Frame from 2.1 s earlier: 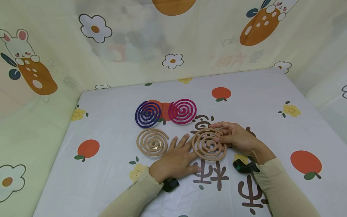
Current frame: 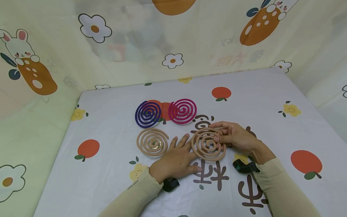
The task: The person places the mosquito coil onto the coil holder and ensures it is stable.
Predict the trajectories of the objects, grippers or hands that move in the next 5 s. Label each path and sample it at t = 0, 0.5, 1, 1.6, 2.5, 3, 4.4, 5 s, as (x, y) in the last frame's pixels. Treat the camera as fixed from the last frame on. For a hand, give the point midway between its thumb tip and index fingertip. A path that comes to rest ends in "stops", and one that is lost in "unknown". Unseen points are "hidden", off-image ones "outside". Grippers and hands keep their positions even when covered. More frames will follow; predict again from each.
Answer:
tan mosquito coil: (209, 145) (208, 145) (209, 145) (208, 145) (209, 146) (209, 146) (199, 143) (192, 138)
right hand: (216, 133) (216, 133) (215, 133) (212, 134) (211, 135) (212, 135) (204, 131) (196, 127)

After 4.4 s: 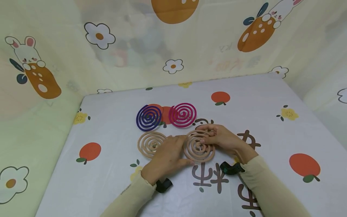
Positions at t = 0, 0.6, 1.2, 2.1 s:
tan mosquito coil: (199, 146) (192, 141) stops
left hand: (196, 149) (188, 144) (186, 143) (186, 142)
right hand: (203, 134) (196, 130) stops

